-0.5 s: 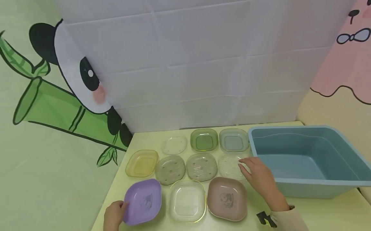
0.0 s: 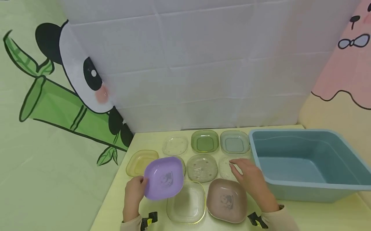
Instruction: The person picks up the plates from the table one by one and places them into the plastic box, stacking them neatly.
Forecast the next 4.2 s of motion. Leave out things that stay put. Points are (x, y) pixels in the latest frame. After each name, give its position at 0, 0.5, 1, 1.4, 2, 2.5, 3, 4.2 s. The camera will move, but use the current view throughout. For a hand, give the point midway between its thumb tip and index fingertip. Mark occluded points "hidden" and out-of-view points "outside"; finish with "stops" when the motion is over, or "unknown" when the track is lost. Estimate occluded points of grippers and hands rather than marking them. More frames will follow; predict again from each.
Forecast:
purple square plate: (164, 178) (196, 176) (206, 176) (211, 175) (212, 173) (211, 165) (220, 159) (272, 147)
left hand: (142, 181) (172, 175) (182, 177) (187, 178) (188, 175) (174, 176) (163, 192) (161, 193)
right hand: (225, 164) (220, 179) (220, 178) (225, 176) (226, 174) (226, 167) (238, 165) (292, 158)

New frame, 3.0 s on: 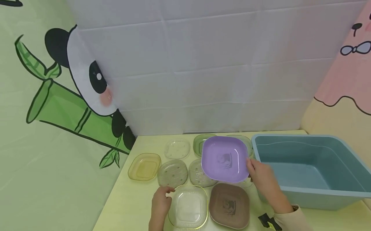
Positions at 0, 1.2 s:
purple square plate: (225, 160) (275, 148)
right hand: (242, 165) (294, 159)

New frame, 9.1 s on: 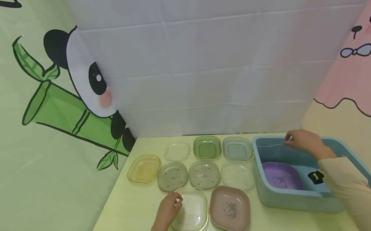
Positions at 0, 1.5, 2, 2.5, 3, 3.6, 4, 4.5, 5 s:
clear yellow-rimmed plate: (189, 209) (189, 209) (189, 209) (189, 209) (189, 209) (189, 208) (186, 204) (188, 198) (194, 193)
left hand: (176, 200) (168, 199) (164, 200) (165, 201) (165, 202) (164, 204) (162, 201) (163, 195) (168, 190)
right hand: (278, 144) (253, 160) (236, 180) (233, 190) (233, 194) (236, 197) (237, 200) stops

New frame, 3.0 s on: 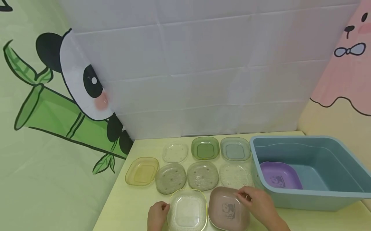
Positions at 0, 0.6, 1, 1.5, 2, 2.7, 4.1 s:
clear yellow-rimmed plate: (187, 210) (187, 211) (185, 206) (187, 200) (193, 195) (205, 197) (207, 197)
left hand: (164, 205) (162, 207) (160, 204) (162, 198) (166, 192) (178, 192) (180, 193)
right hand: (231, 195) (235, 198) (236, 201) (236, 202) (236, 203) (231, 201) (223, 200)

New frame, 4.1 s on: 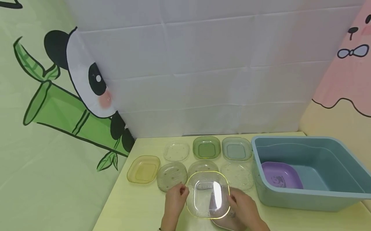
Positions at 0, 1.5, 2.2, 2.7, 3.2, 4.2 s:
clear yellow-rimmed plate: (208, 194) (212, 165) (228, 157) (241, 153) (260, 150) (286, 150)
left hand: (181, 190) (178, 199) (178, 202) (177, 202) (176, 203) (174, 204)
right hand: (224, 198) (231, 170) (245, 161) (258, 158) (277, 155) (305, 158)

